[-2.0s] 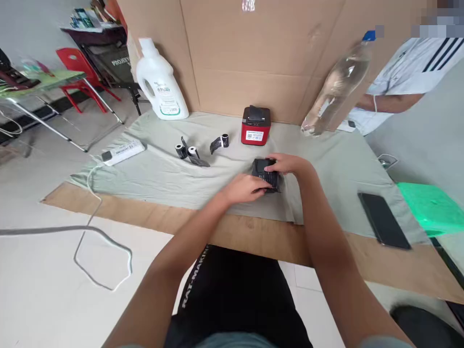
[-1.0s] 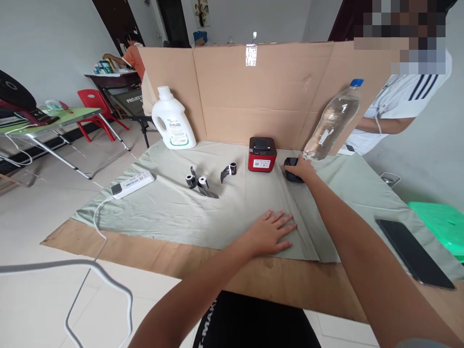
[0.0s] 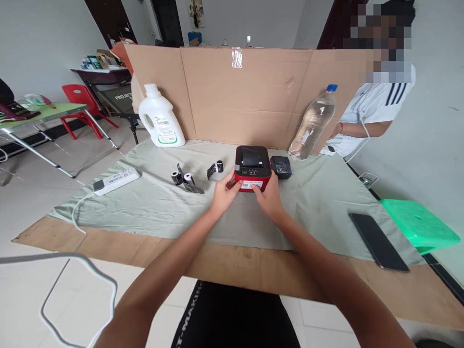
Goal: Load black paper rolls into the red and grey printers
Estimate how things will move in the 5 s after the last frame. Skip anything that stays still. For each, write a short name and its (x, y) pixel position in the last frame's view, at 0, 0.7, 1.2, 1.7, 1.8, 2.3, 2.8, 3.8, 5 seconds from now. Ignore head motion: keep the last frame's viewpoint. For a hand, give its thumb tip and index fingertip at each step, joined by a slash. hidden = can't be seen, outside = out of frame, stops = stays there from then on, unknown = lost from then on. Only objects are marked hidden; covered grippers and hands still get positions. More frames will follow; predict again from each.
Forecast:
red printer with black lid: (252, 169) (251, 188) (251, 188) (252, 189) (252, 188) (251, 190) (252, 185) (255, 188) (256, 189)
black paper roll: (251, 158) (251, 158) (251, 158) (251, 158) (251, 158) (251, 158) (251, 158) (250, 181) (248, 161)
left hand: (244, 180)/(240, 165) (240, 201)/(234, 182) (239, 197)/(240, 187) (233, 191)/(239, 181) (238, 191)/(241, 177) (242, 203)/(243, 182) (241, 204)/(244, 184) (232, 200)/(236, 191) (250, 158)/(246, 149)
right hand: (254, 184)/(265, 167) (253, 205)/(267, 184) (253, 204)/(263, 181) (254, 203)/(264, 180) (254, 204)/(264, 180) (267, 188)/(262, 172) (265, 154)/(261, 147) (249, 180)/(244, 178) (249, 150)/(253, 150)

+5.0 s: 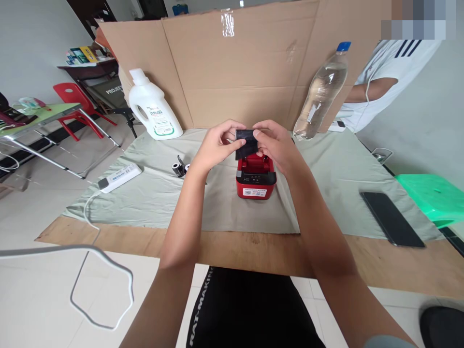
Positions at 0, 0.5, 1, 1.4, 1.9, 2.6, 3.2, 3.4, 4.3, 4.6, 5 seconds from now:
red printer with black lid: (256, 177) (256, 177) (256, 177) (256, 177) (256, 177) (256, 177) (256, 177) (258, 174) (257, 174) (257, 175) (254, 156)
black paper roll: (246, 142) (243, 141) (222, 162) (212, 172) stops
black paper roll: (218, 155) (218, 155) (218, 155) (218, 155) (219, 150) (256, 167) (256, 169) (256, 168) (253, 135) stops
right hand: (248, 132)/(253, 132) (242, 136)/(247, 132) (258, 130)/(263, 125) (265, 130)/(270, 123) (260, 133)/(262, 127) (265, 169)/(260, 168) (263, 146)/(256, 145) (269, 140)/(261, 138) (265, 174)/(265, 165) (266, 173)/(266, 163) (259, 171)/(262, 147)

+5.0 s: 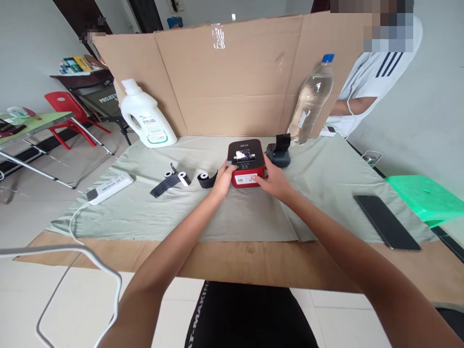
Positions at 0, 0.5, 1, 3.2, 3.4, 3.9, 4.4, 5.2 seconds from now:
grey portable printer: (278, 156) (278, 156) (274, 156) (248, 209) (249, 209) (247, 210) (248, 208) (251, 212)
red printer with black lid: (246, 163) (245, 149) stops
black paper roll: (283, 142) (283, 142) (283, 142) (283, 142) (283, 142) (283, 142) (245, 204) (248, 198)
left hand: (235, 167)/(238, 163) (237, 149)/(234, 146) (262, 203)/(262, 182) (240, 187)/(242, 193) (238, 183)/(232, 195) (235, 182)/(236, 181) (250, 208)/(248, 200) (237, 188)/(234, 189)
right hand: (252, 178)/(254, 154) (250, 159)/(253, 143) (266, 158)/(281, 147) (270, 184)/(262, 181) (269, 184)/(258, 188) (268, 180)/(256, 176) (256, 192)/(251, 195) (258, 186)/(254, 190)

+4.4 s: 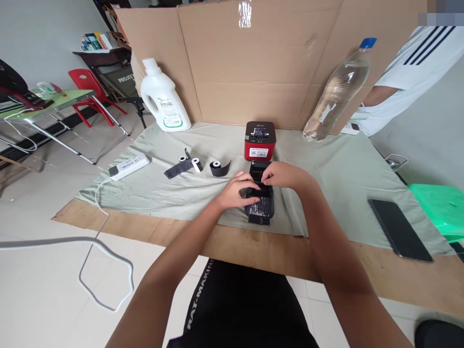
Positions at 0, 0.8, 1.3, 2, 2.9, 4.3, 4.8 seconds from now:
black paper roll: (259, 193) (260, 188) (256, 188) (255, 178) (246, 167) (251, 178) (247, 175)
left hand: (260, 199)/(258, 191) (250, 177)/(247, 178) (253, 182)/(252, 179) (250, 177)/(249, 176) (243, 172)/(242, 159) (251, 187)/(249, 166) (250, 183)/(244, 161)
right hand: (268, 184)/(262, 187) (271, 178)/(265, 182) (263, 187)/(259, 186) (257, 180)/(257, 178) (249, 167)/(249, 168) (265, 170)/(261, 169) (259, 165)/(250, 158)

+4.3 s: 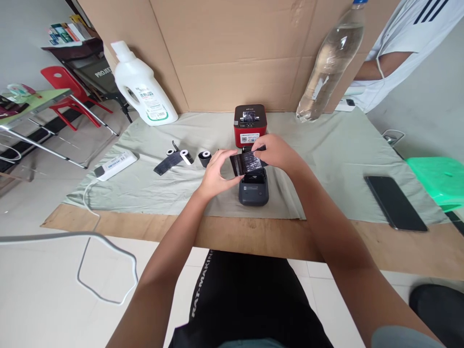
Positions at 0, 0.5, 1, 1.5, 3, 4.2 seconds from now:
black paper roll: (241, 164) (237, 161) (226, 161) (226, 157) (229, 151) (200, 141)
left hand: (243, 175)/(238, 152) (242, 171)/(234, 147) (241, 169)/(223, 154) (239, 166)/(223, 158) (227, 155)/(224, 151) (206, 149)/(199, 139)
right hand: (257, 156)/(252, 155) (248, 150)/(239, 144) (238, 156)/(236, 145) (230, 157)/(232, 154) (228, 159)/(231, 153) (197, 229)/(190, 219)

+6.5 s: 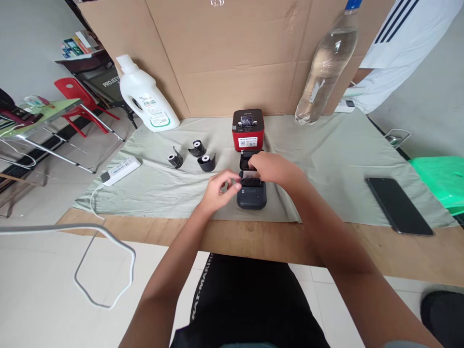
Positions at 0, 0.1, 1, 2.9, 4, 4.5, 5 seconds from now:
grey portable printer: (252, 189) (252, 189) (253, 190) hidden (285, 144) stops
red printer with black lid: (248, 130) (248, 130) (248, 130) (248, 130) (249, 134) (245, 177) (246, 176)
black paper roll: (251, 177) (249, 179) (253, 192) hidden (288, 135) stops
left hand: (243, 185)/(240, 182) (251, 205)/(250, 192) (247, 194)/(251, 194) (243, 183)/(245, 181) unknown
right hand: (253, 174)/(255, 176) (253, 173)/(253, 176) (257, 185)/(254, 181) unknown

